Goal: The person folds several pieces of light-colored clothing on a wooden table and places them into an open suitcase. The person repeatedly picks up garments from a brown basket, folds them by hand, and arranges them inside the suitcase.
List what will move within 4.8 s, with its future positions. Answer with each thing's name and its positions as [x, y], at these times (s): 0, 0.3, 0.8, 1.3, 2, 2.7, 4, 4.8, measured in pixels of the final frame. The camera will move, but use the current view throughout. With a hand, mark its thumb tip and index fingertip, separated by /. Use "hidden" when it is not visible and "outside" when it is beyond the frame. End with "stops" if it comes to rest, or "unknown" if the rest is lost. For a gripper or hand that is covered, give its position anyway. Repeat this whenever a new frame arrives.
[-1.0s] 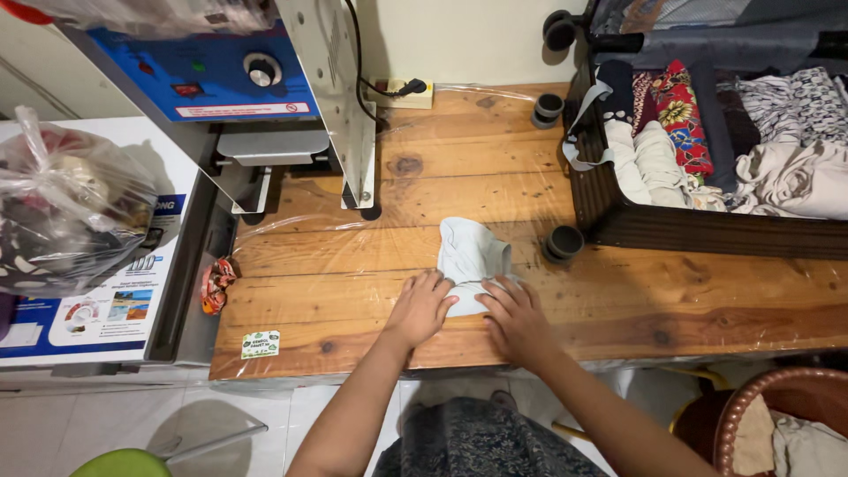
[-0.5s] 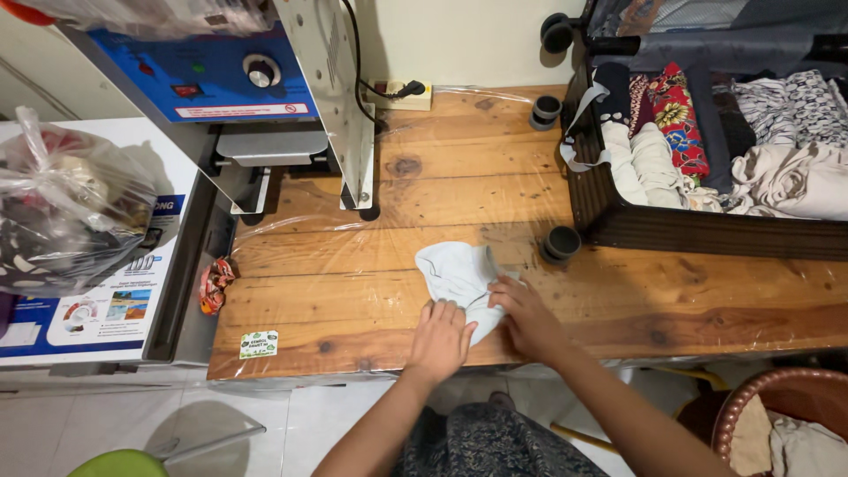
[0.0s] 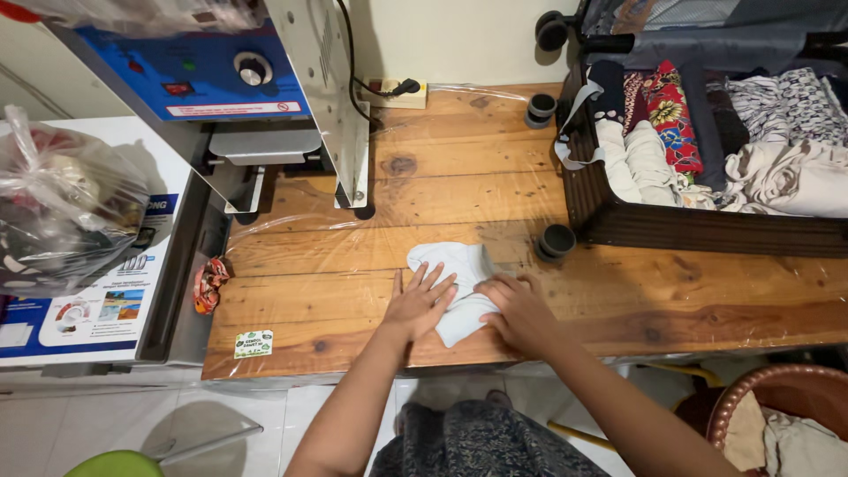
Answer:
small pale blue garment: [457, 288] [458, 283] [459, 269] [464, 272] [461, 272] [462, 294] [464, 310] [467, 322]
left hand: [455, 295]/[453, 275] [456, 293]/[454, 274] [468, 304]/[466, 282] [462, 319]/[464, 291] [454, 298]/[463, 281] [455, 270]/[448, 262] [456, 320]/[453, 301] [448, 342]/[442, 317]
right hand: [482, 318]/[480, 294] [473, 303]/[475, 291] [470, 297]/[478, 281] [482, 265]/[495, 247] [472, 312]/[472, 285] [474, 329]/[470, 298] [482, 314]/[476, 304] [486, 326]/[479, 298]

